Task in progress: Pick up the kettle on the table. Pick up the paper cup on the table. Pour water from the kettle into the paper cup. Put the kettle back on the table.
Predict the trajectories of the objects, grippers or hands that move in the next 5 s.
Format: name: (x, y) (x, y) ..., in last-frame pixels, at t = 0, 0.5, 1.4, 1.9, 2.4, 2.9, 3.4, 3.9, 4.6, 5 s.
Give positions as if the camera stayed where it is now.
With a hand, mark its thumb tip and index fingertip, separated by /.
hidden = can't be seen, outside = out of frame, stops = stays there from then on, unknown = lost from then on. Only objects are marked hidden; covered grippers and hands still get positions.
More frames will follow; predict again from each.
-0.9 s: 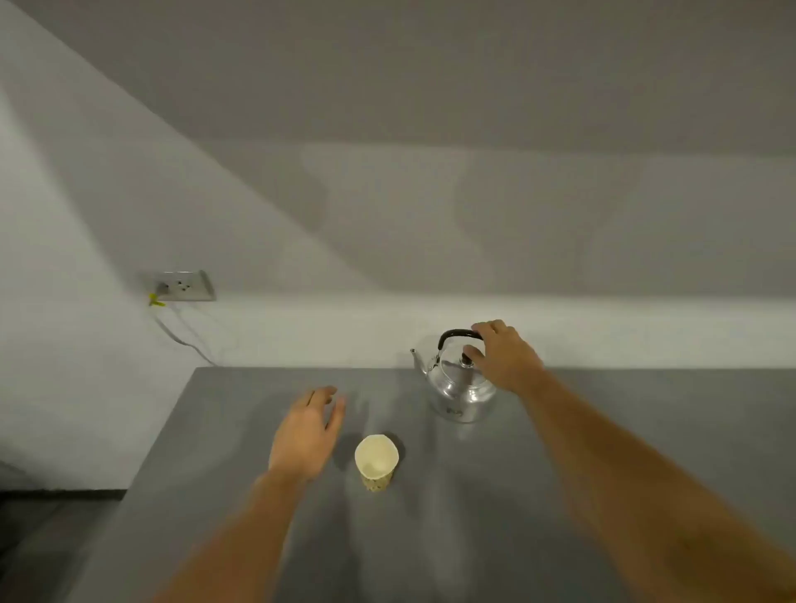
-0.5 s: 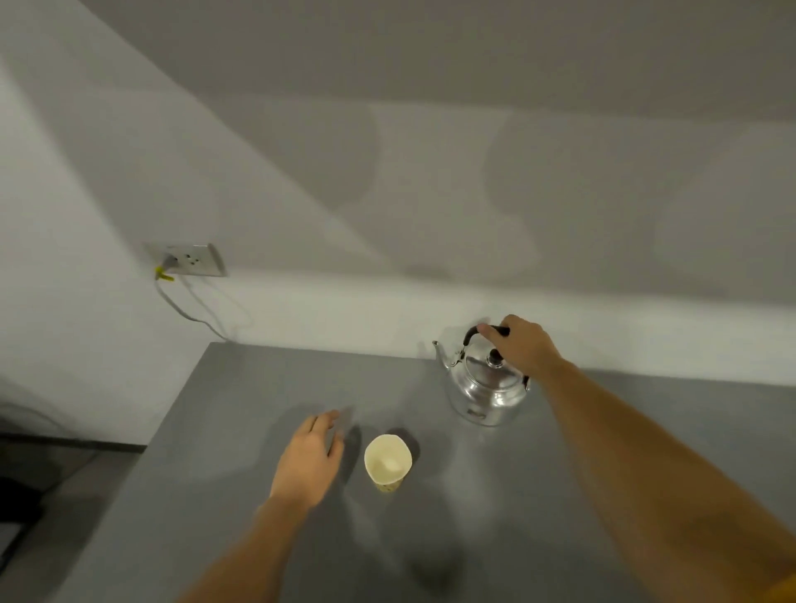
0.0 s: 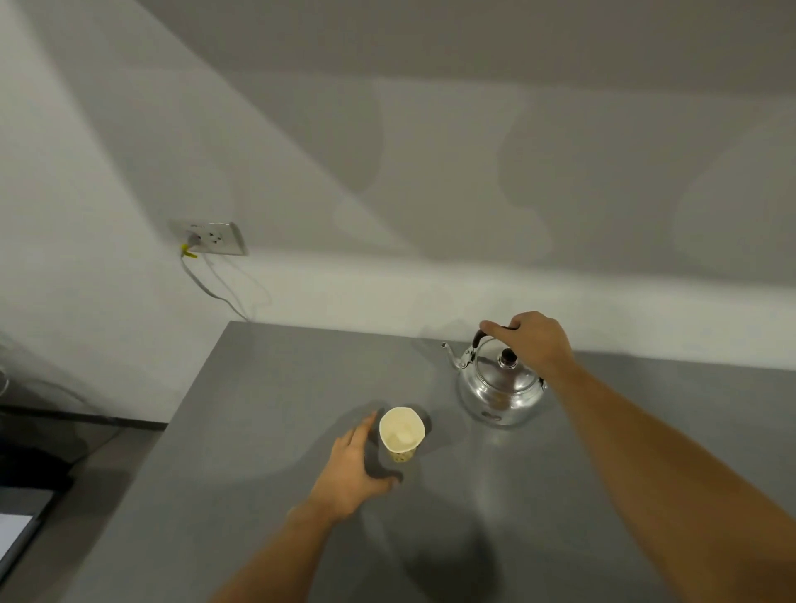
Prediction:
silver metal kettle: (501, 384) (496, 405) (491, 397) (501, 373) (506, 368) (508, 367) (508, 365) (509, 366) (491, 406) (491, 379)
left hand: (401, 483)/(377, 413) (428, 455)/(402, 420) (426, 453)/(403, 423) stops
right hand: (483, 321)/(518, 348) (465, 349)/(507, 366) (426, 386)/(464, 378) (420, 382)/(454, 375) (423, 381)/(455, 373) (426, 380)/(457, 372) (425, 377)/(457, 368) (427, 377)/(459, 370) (440, 375)/(484, 374) (466, 326)/(500, 341)

